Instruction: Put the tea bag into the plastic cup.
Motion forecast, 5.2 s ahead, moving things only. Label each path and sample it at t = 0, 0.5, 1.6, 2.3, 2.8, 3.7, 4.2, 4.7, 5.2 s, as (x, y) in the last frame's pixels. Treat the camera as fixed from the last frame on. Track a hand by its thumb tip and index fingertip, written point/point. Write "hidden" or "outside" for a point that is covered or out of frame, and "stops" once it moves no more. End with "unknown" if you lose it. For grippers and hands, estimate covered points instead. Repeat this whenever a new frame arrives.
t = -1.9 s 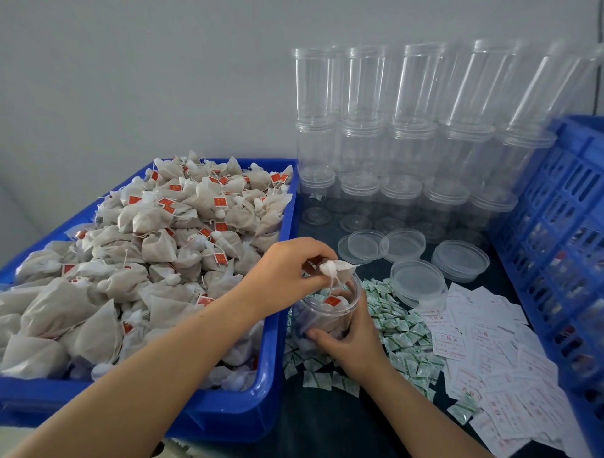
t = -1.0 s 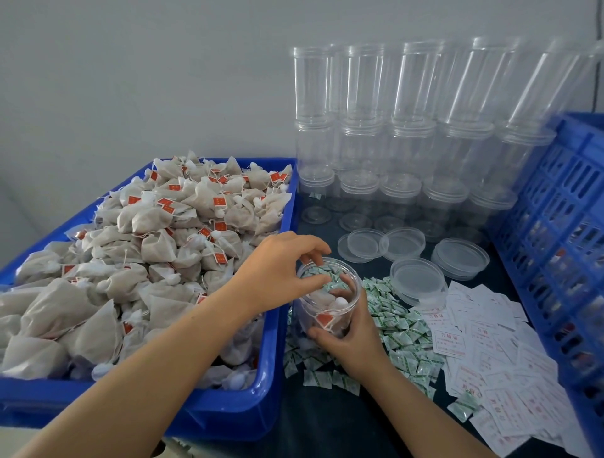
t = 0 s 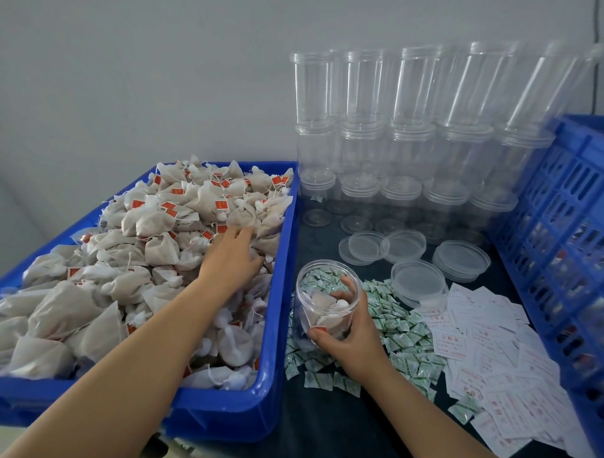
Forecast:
clear plastic cup: (327, 303) (327, 303) (326, 302) (327, 303) (327, 307) (329, 307) (331, 304) (360, 322) (402, 332)
tea bag with red tag: hidden hidden hidden (318, 236) (328, 271) (334, 295) (348, 303) (362, 312) (406, 320)
left hand: (259, 254)/(250, 227) (261, 270)/(251, 264) (240, 269)/(240, 261) (314, 227)/(320, 217) (328, 260)/(331, 250) (347, 275)/(345, 252) (352, 291)/(343, 301) (351, 261)/(356, 263) (365, 299)/(360, 303)
right hand: (305, 333)/(336, 276) (305, 334)/(336, 275) (305, 333)/(337, 276) (305, 332)/(336, 275) (303, 326)/(335, 269) (305, 330)/(332, 279) (307, 331)/(332, 276) (339, 359)/(366, 292) (373, 371)/(404, 301)

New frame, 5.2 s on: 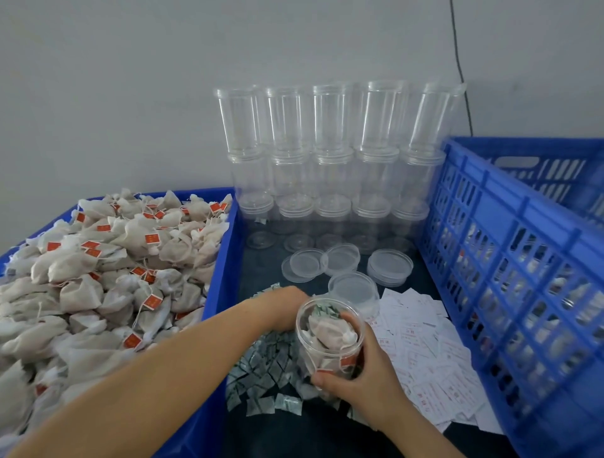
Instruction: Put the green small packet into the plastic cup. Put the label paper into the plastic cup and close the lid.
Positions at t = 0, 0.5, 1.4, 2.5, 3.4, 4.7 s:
clear plastic cup: (329, 344) (325, 350) (322, 353) (449, 341) (447, 350) (423, 289)
tea bag with red tag: (332, 331) (329, 337) (327, 338) (459, 326) (454, 338) hidden
small green packet: hidden (321, 277) hidden (428, 349) (432, 362) (405, 325)
white label paper: hidden hidden hidden hidden (423, 272) (432, 287)
left hand: (305, 316)/(300, 321) (315, 275)/(315, 277) (334, 318)/(321, 318) (384, 363)/(378, 347) (403, 270)/(401, 272) (444, 358)/(409, 276)
right hand: (304, 386)/(330, 313) (307, 392)/(332, 312) (303, 391)/(330, 313) (428, 365)/(461, 311) (425, 375)/(457, 319) (403, 316)/(440, 257)

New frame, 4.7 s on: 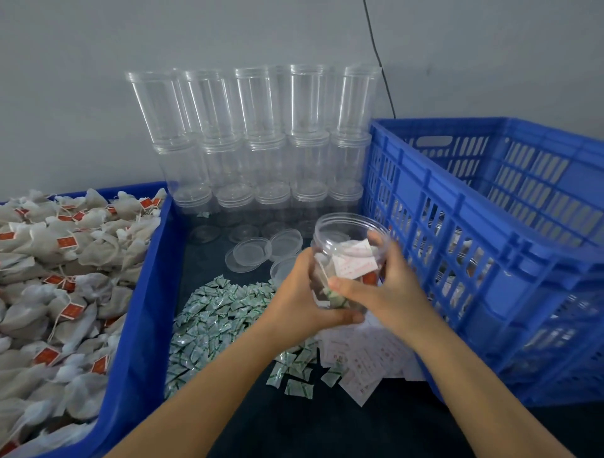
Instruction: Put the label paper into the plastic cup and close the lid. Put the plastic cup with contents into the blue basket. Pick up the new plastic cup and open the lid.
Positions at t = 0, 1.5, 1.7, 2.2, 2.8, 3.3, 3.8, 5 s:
clear plastic cup: (212, 106) (212, 106) (212, 106) (212, 106) (212, 106) (212, 106) (211, 108) (235, 257)
translucent round lid: (205, 74) (205, 74) (205, 74) (205, 74) (205, 74) (205, 74) (205, 72) (267, 261)
left hand: (364, 322)/(335, 252) (365, 174)/(357, 160) (369, 178)/(360, 167) (315, 186)/(307, 179) (178, 240)/(178, 232) (188, 235)/(192, 223) (190, 234)/(193, 226) (209, 293)/(227, 242)
right hand: (329, 290)/(362, 231) (430, 207)/(447, 204) (427, 209)/(439, 210) (427, 70)/(431, 40) (223, 173)/(229, 151) (177, 69)/(204, 28) (184, 79)/(218, 74) (253, 225)/(244, 275)

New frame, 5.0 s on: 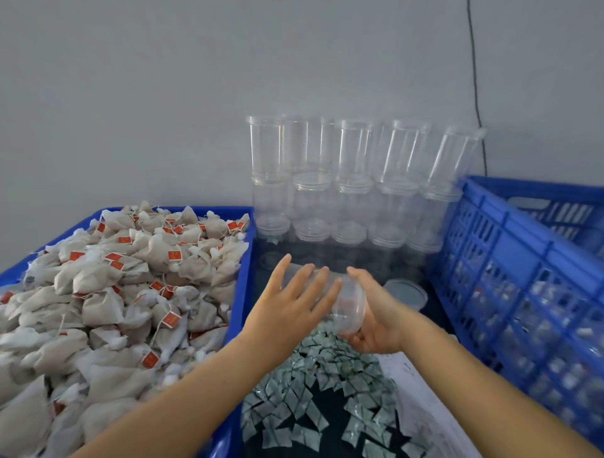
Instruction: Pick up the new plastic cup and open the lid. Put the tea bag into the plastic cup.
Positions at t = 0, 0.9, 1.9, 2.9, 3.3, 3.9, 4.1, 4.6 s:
clear plastic cup: (321, 295) (309, 296) (318, 312) (281, 261) (289, 269) (287, 329) (274, 351) (282, 359)
translucent round lid: (353, 305) (337, 281) (382, 263) (338, 281) (332, 283) (322, 285) stops
tea bag with red tag: (102, 308) (102, 308) (102, 308) (102, 308) (102, 308) (102, 308) (115, 306) (150, 301)
left hand: (294, 327)/(321, 280) (325, 329)/(309, 258) (318, 319)/(330, 298) (298, 276)/(263, 241) (311, 291)/(278, 250) (223, 311)/(243, 269) (141, 304)/(156, 275) (104, 316)/(108, 288)
right hand: (344, 267)/(327, 314) (325, 273)/(328, 267) (396, 288)/(359, 232) (309, 295)/(335, 266) (308, 249)/(319, 233) (267, 367)/(291, 289) (250, 392)/(279, 315) (257, 401)/(288, 320)

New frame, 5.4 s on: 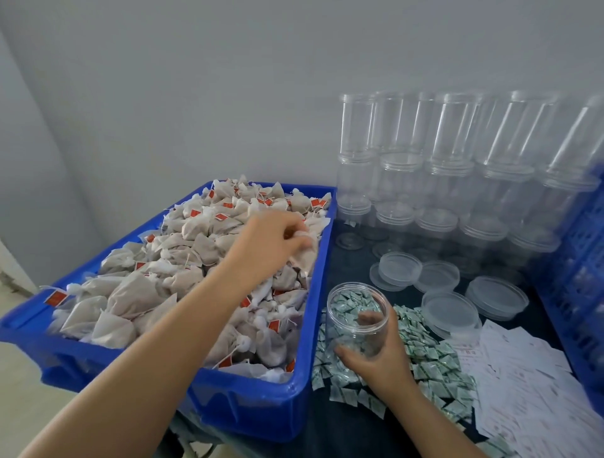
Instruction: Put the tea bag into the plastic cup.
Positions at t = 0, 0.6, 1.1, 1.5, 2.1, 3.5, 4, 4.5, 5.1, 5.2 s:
tea bag with red tag: (302, 249) (365, 307) (363, 344) (362, 351) (365, 349) stops
tea bag with red tag: hidden hidden hidden hidden hidden (247, 236) (343, 255) (366, 291) (362, 316) (362, 318)
left hand: (314, 238)/(307, 245) (358, 295)/(367, 297) (365, 317)/(371, 328) (375, 344)/(366, 347) (305, 234)/(305, 238) (261, 229)/(242, 241) (351, 243)/(334, 252) (370, 281)/(360, 281) (354, 293)/(355, 291) (351, 292)/(354, 294)

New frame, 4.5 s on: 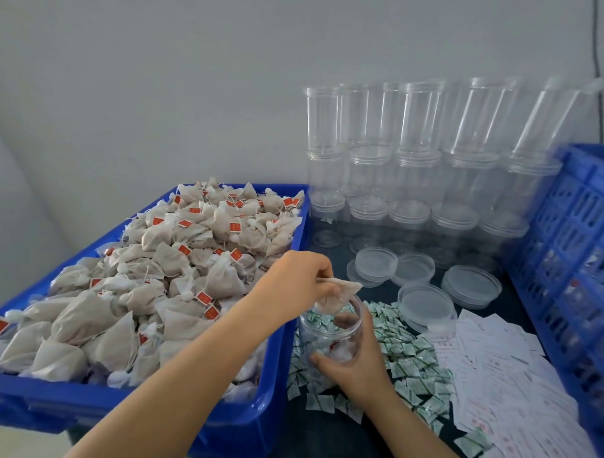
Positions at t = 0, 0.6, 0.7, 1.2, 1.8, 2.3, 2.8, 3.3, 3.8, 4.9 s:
tea bag with red tag: (336, 293) (335, 318) (335, 320) (327, 342) (317, 340) (315, 340) (316, 341) (317, 341) (318, 341) hidden
tea bag with red tag: (223, 279) (223, 279) (223, 279) (223, 279) hidden hidden (231, 277) (252, 266) (322, 273) (343, 312)
left hand: (340, 282)/(330, 283) (324, 295)/(327, 293) (322, 295)/(326, 296) (337, 305)/(326, 307) (309, 257)/(302, 251) (245, 280)/(231, 245) (221, 273)/(223, 262) (255, 254)/(241, 259) (332, 262)/(325, 254) (333, 293)/(332, 285)
right hand: (310, 362)/(332, 303) (302, 360)/(339, 293) (302, 358)/(339, 293) (306, 358)/(343, 292) (305, 363)/(341, 295) (306, 367)/(340, 298) (307, 366)/(341, 298) (306, 366)/(340, 297) (307, 364)/(340, 297) (305, 356)/(342, 291)

